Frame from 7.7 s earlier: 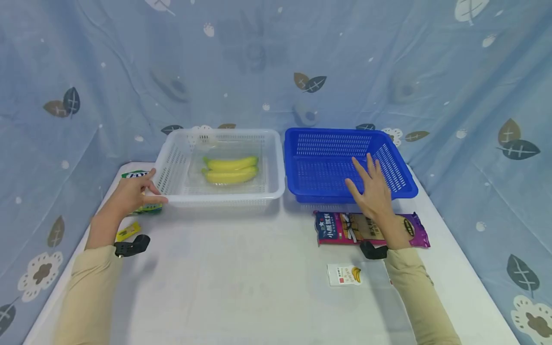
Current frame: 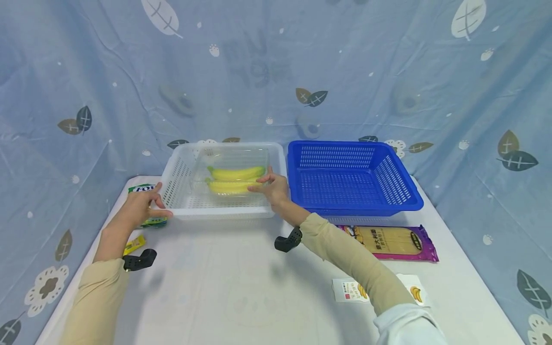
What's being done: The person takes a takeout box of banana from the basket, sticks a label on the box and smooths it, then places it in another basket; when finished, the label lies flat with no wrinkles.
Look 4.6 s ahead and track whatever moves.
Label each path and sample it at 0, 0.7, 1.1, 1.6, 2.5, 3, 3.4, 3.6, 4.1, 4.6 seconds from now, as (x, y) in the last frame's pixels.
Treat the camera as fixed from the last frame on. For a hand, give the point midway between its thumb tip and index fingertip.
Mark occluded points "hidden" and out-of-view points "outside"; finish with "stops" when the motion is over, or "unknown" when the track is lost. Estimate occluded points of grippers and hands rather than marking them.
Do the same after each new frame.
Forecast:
clear plastic box of bananas: (235, 178) (235, 178) (237, 176) (239, 171) (246, 180) (248, 188) (251, 200) (252, 205) (255, 218) (255, 234)
right hand: (253, 186) (255, 187) (259, 183) (265, 180) (274, 192) (279, 203) (282, 216) (284, 223) (292, 240) (296, 257)

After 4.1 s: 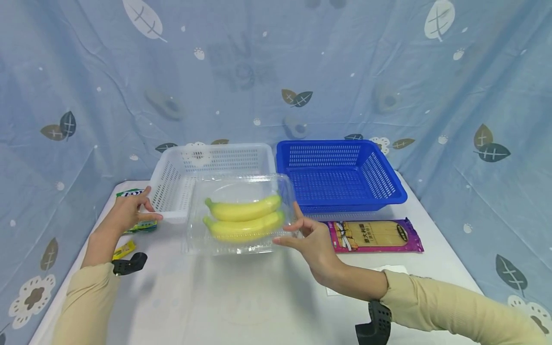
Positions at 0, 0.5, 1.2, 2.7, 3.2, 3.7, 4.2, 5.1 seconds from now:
clear plastic box of bananas: (244, 217) (245, 232) (245, 247) (238, 258) (233, 261) stops
left hand: (156, 219) (156, 219) (155, 219) (156, 219) (156, 219) (157, 214) (172, 236) (263, 265)
right hand: (281, 236) (285, 252) (285, 270) (270, 283) (263, 284) (266, 276) (287, 264) (330, 263)

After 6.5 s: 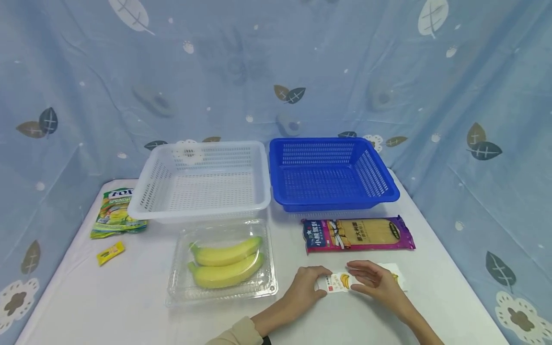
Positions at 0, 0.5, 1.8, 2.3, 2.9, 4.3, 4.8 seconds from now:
white banana label sticker: (339, 282) (338, 282) (350, 269) (338, 258) (323, 253) (305, 251) (286, 253)
left hand: (332, 286) (331, 286) (328, 288) (326, 320) (258, 300) (191, 281) (193, 279)
right hand: (353, 276) (351, 285) (362, 269) (352, 258) (337, 252) (316, 252) (300, 252)

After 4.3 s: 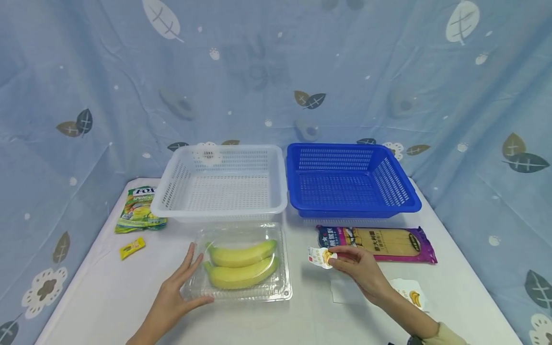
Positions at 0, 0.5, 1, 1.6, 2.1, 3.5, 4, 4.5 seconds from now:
white banana label sticker: (321, 257) (302, 257) (286, 254) (263, 256) (248, 259) (246, 252) stops
right hand: (331, 259) (315, 258) (297, 254) (274, 254) (260, 256) (248, 248) stops

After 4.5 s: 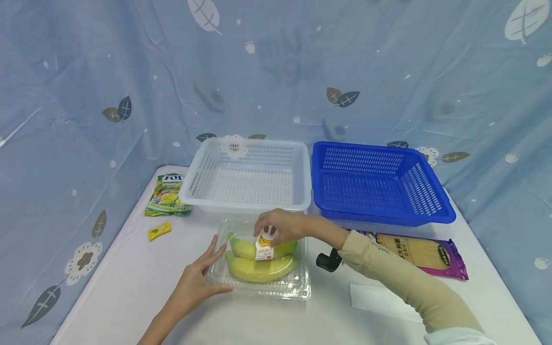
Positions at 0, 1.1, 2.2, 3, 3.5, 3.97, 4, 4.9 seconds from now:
clear plastic box of bananas: (262, 259) (262, 259) (262, 259) (261, 259) (260, 260) (263, 262) (263, 262) (275, 242)
white banana label sticker: (265, 247) (264, 248) (265, 249) (264, 250) (264, 252) (268, 253) (268, 253) (279, 229)
right hand: (264, 243) (260, 243) (267, 262) (350, 222) (397, 216) (427, 219) (429, 219) (440, 218)

